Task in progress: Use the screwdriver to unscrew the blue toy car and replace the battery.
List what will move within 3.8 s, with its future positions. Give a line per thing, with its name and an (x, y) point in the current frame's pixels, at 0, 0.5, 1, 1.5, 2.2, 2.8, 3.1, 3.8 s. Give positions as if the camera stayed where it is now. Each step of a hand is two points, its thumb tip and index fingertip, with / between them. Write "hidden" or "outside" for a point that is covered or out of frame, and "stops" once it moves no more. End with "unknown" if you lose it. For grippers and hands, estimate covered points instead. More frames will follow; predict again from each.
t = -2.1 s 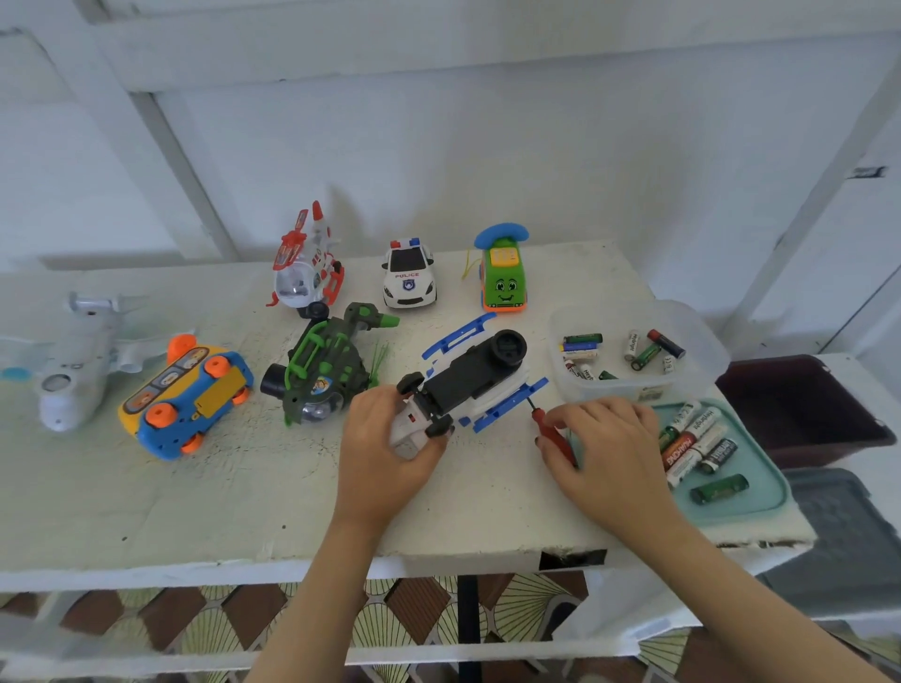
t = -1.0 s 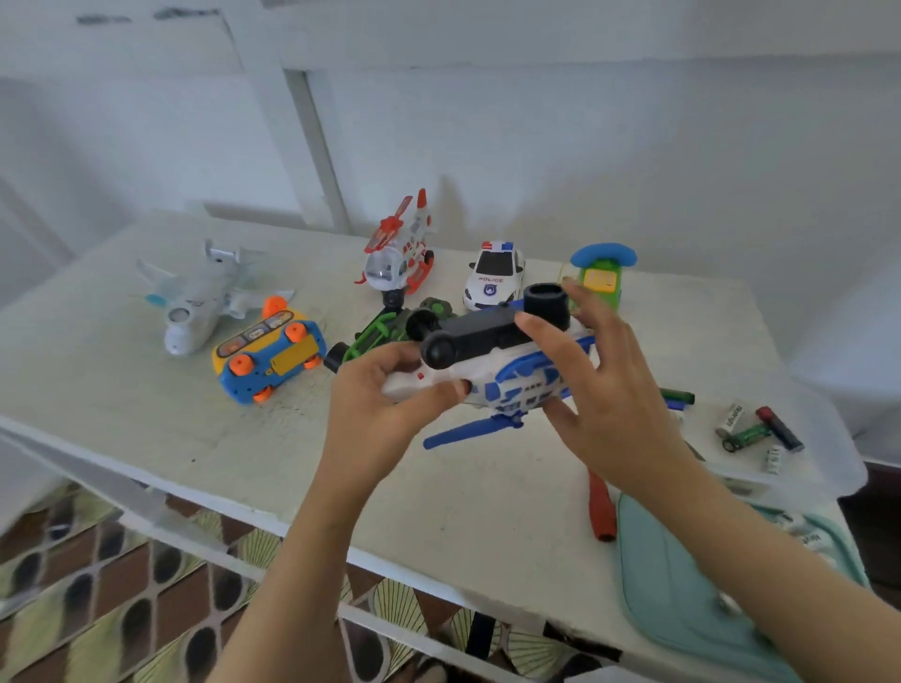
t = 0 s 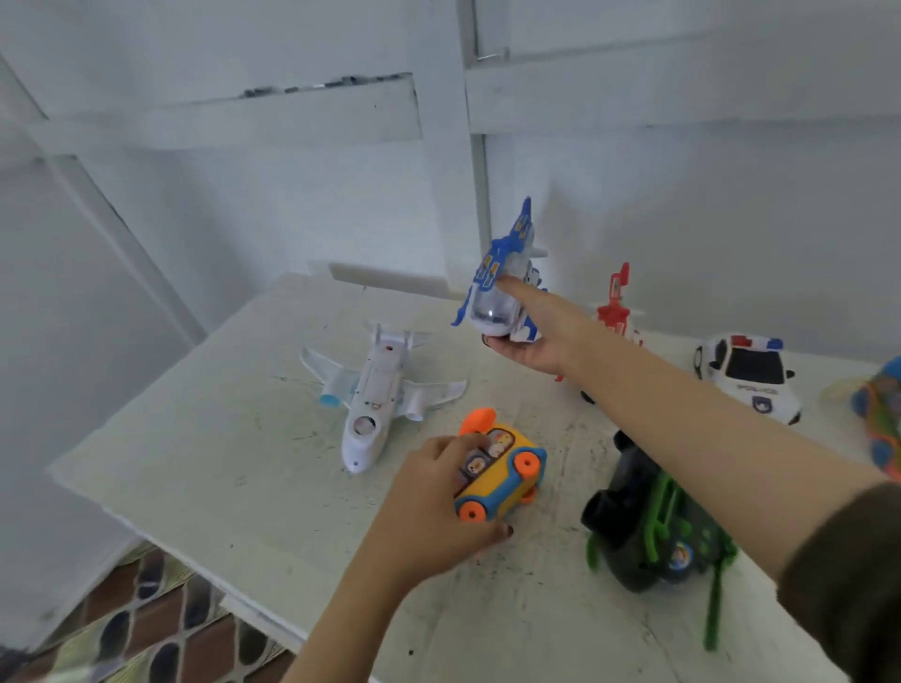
blue and white toy helicopter: (504, 286) (497, 329) (493, 335) (495, 328) stops
blue and yellow toy car: (497, 472) (488, 472) (481, 470) (466, 470) (685, 471) outside outside outside
yellow battery cover: hidden hidden hidden (492, 467) (704, 424) outside outside outside
left hand: (510, 528)/(500, 441) (485, 511)/(488, 436) (478, 512)/(480, 438) (461, 494)/(463, 435) (683, 510)/(637, 369) outside outside outside
right hand: (486, 278)/(497, 295) (479, 319)/(496, 338) (479, 318)/(503, 355) (491, 342)/(516, 351) (735, 436)/(696, 374) outside outside outside

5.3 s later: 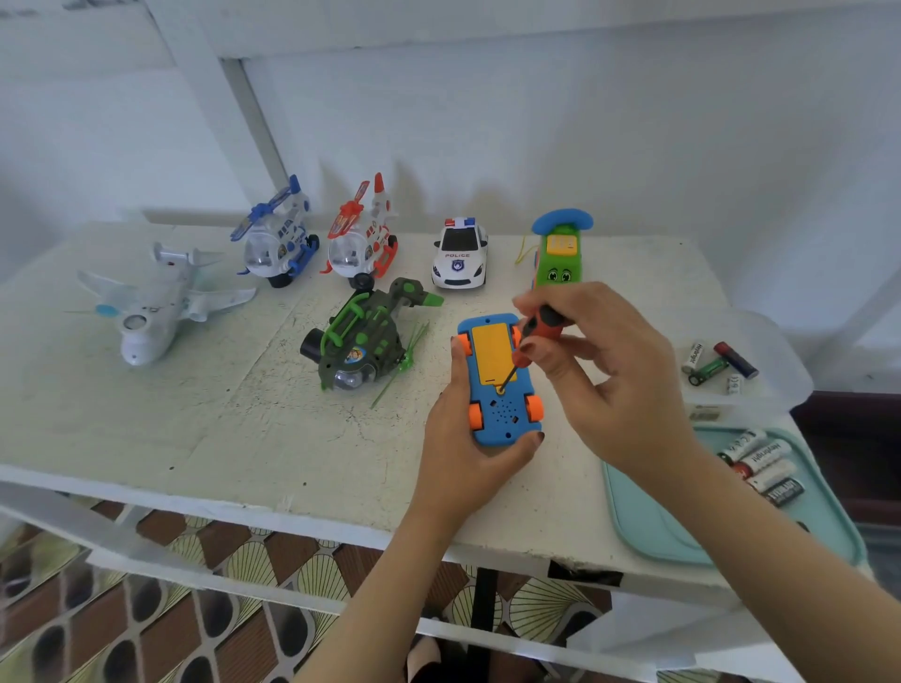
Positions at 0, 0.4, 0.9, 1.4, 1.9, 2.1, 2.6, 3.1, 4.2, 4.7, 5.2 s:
red-handled screwdriver: (531, 338) (527, 335) (528, 336) (524, 329) (519, 329) (524, 317) (520, 326) (522, 326) (518, 328) (527, 328) (526, 329)
right hand: (529, 331)/(519, 295) (544, 311)/(520, 284) (522, 292)/(524, 265) (529, 297)/(508, 269) (527, 284)/(509, 243) (507, 307)/(503, 259) (535, 274)/(509, 237) (529, 271)/(509, 240) (523, 279)/(492, 254) (536, 291)/(514, 252) (543, 286)/(521, 254)

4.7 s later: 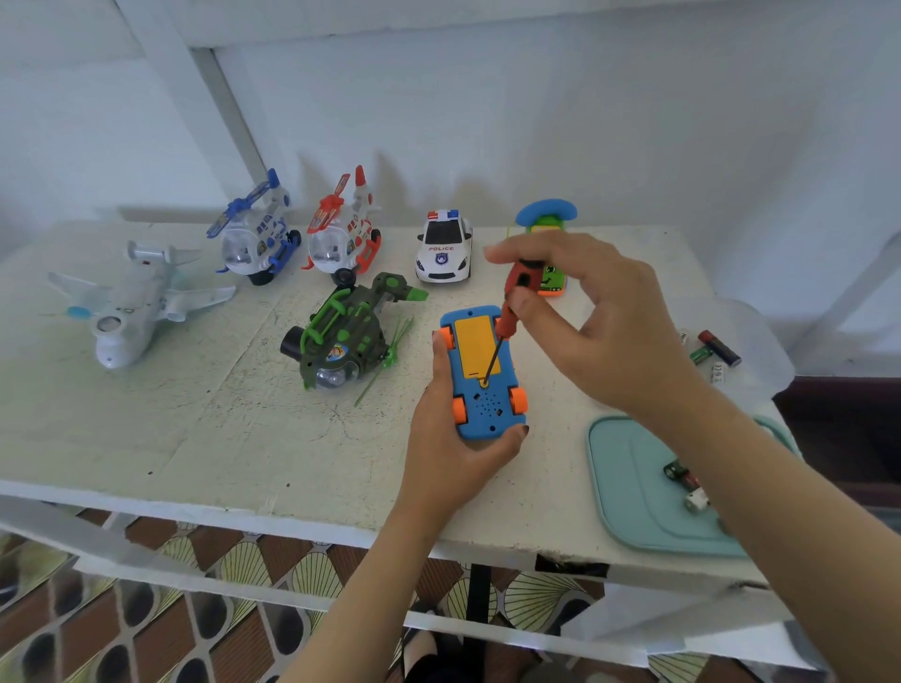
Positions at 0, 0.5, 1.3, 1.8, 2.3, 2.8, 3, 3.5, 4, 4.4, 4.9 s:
red-handled screwdriver: (507, 321) (506, 322) (504, 327) (531, 332) (600, 318) (591, 383) (578, 398) (571, 402) (545, 410) (552, 404) (536, 406)
yellow battery cover: (476, 346) (477, 346) (477, 346) (476, 346) (488, 341) (495, 330) (492, 347) hidden hidden hidden hidden
left hand: (514, 423)/(443, 333) (512, 423)/(445, 333) (513, 421)/(444, 329) (519, 425)/(464, 365) (550, 429)/(472, 360) (502, 396)/(469, 343) (491, 394)/(461, 332) (495, 401)/(469, 338) (494, 392)/(467, 333) (487, 396)/(456, 337) (488, 391)/(461, 329)
right hand: (514, 283)/(492, 243) (522, 278)/(498, 245) (502, 290)/(487, 257) (536, 325)/(540, 287) (621, 338)/(606, 311) (595, 380)/(608, 400) (578, 389)/(597, 413) (567, 392)/(588, 416) (544, 404)/(555, 427) (551, 396)/(571, 419) (532, 395)/(546, 423)

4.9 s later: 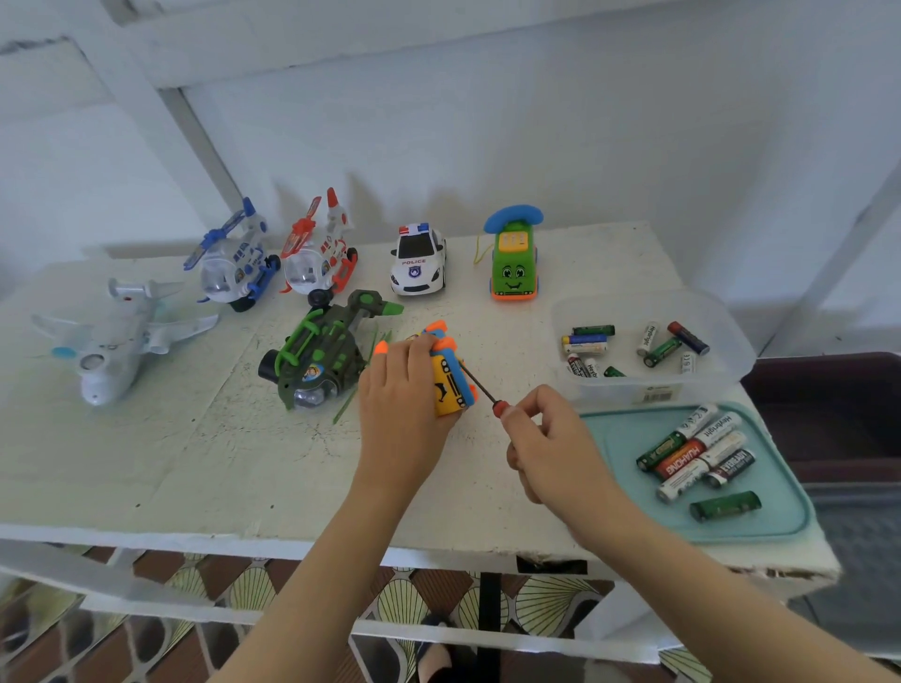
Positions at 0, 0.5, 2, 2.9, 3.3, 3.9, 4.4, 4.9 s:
blue and yellow toy car: (445, 375) (441, 377) (424, 354) (547, 280) (587, 276) (609, 275) (608, 277) (620, 266)
red-handled screwdriver: (503, 410) (500, 410) (523, 398) (669, 282) (702, 297) (724, 332) (731, 344) (738, 337)
white battery: hidden hidden hidden (578, 283) (618, 279) (637, 281) (637, 283) (646, 286)
dark blue and red battery: hidden hidden hidden (569, 266) (607, 261) (627, 266) (627, 268) (637, 276)
left hand: (463, 398)/(428, 340) (462, 403)/(426, 342) (426, 381)/(433, 333) (531, 318)/(488, 229) (568, 312)/(538, 233) (575, 311)/(570, 250) (583, 309)/(581, 253) (572, 305)/(603, 250)
right hand: (498, 400)/(513, 425) (498, 402)/(513, 426) (518, 393)/(501, 418) (661, 288)/(655, 311) (703, 296)/(690, 334) (732, 321)/(738, 377) (727, 340)/(749, 391) (739, 325)/(764, 373)

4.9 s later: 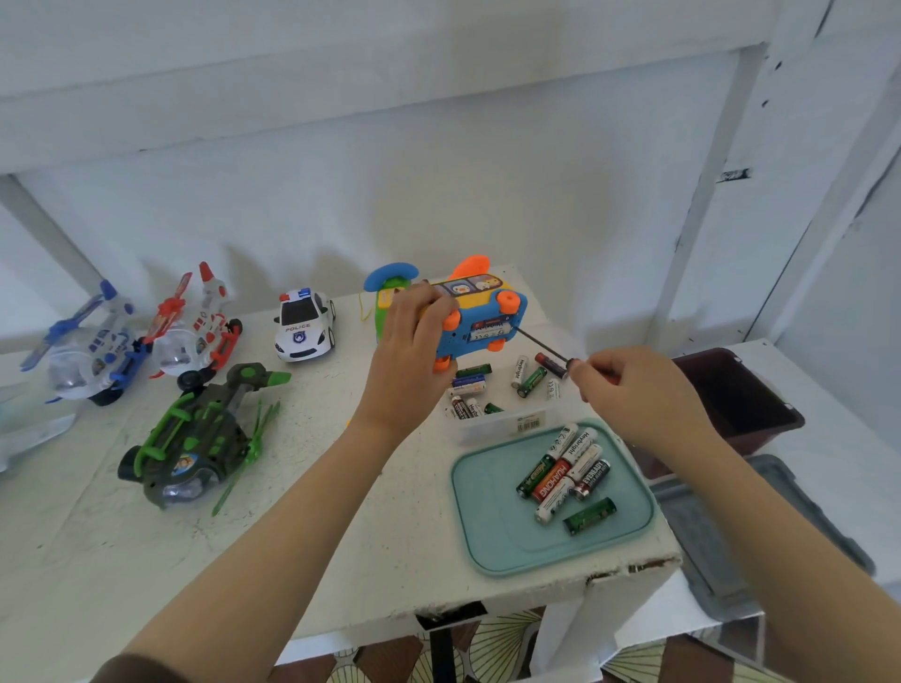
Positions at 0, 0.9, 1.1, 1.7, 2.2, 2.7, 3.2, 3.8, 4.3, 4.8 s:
blue and yellow toy car: (472, 315) (471, 321) (469, 322) (458, 331) (445, 317) (447, 315) (419, 315) (329, 376) (320, 432) (360, 441)
red-handled screwdriver: (572, 365) (568, 372) (570, 375) (567, 379) (517, 365) (473, 385) (499, 401) (438, 484) (306, 462) (306, 462)
white battery: (490, 332) (489, 337) (487, 338) (494, 397) stops
dark blue and red battery: (487, 323) (486, 327) (484, 326) (471, 323) (458, 301) (458, 302) hidden hidden hidden hidden
left hand: (441, 354)/(451, 305) (450, 363)/(444, 310) (447, 362)/(441, 308) (441, 362)/(422, 313) (445, 345)/(402, 300) (437, 357)/(415, 309) (399, 364)/(399, 312) (363, 396)/(292, 393) (356, 451)/(283, 451) (396, 461)/(330, 451)
right hand: (568, 355)/(598, 392) (562, 363)/(586, 400) (566, 369)/(600, 407) (563, 372)/(606, 408) (511, 355)/(546, 394) (461, 383)/(484, 413) (489, 394)/(497, 430) (423, 479)/(464, 499) (468, 452)/(469, 458) (537, 497)/(511, 498)

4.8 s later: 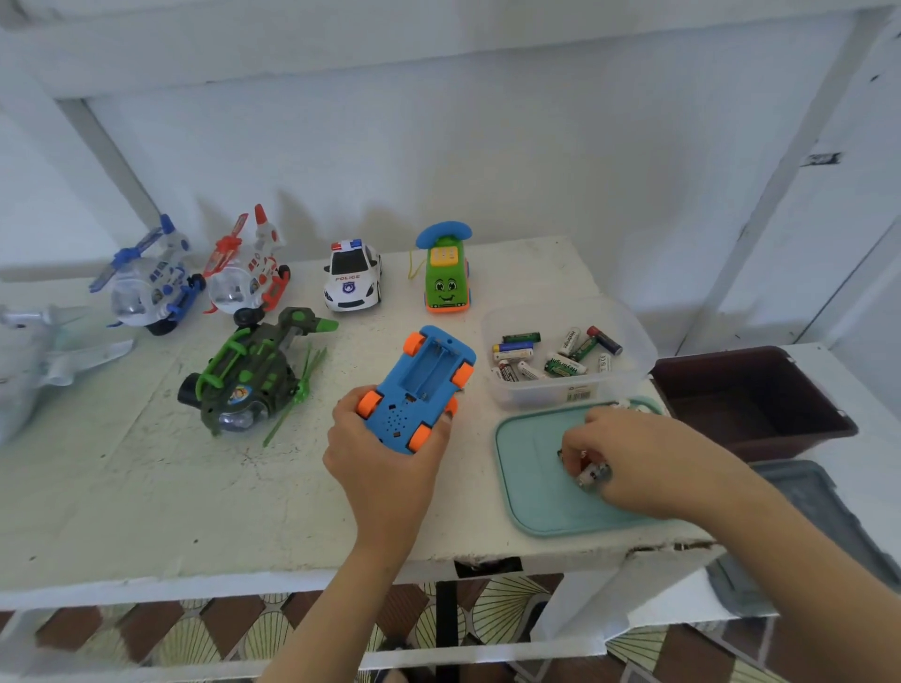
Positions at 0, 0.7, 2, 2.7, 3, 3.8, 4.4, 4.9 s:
blue and yellow toy car: (417, 389) (432, 406) (425, 408) stops
white battery with dark lettering: (593, 475) (500, 377) (438, 383) (433, 385) (430, 385) (428, 382) stops
red battery: hidden hidden hidden (563, 453) (542, 451) (414, 398) (411, 387) (406, 383)
left hand: (452, 412)/(386, 395) (447, 441)/(396, 389) (447, 445)/(395, 379) (448, 450)/(393, 382) (447, 450)/(391, 382) (468, 469)/(393, 383) stops
right hand: (586, 466)/(559, 464) (490, 379)/(487, 371) (456, 366)/(442, 352) (552, 442)/(547, 439) (544, 441)/(526, 427) (417, 387)/(423, 385) (414, 399)/(416, 345) (407, 401)/(423, 334)

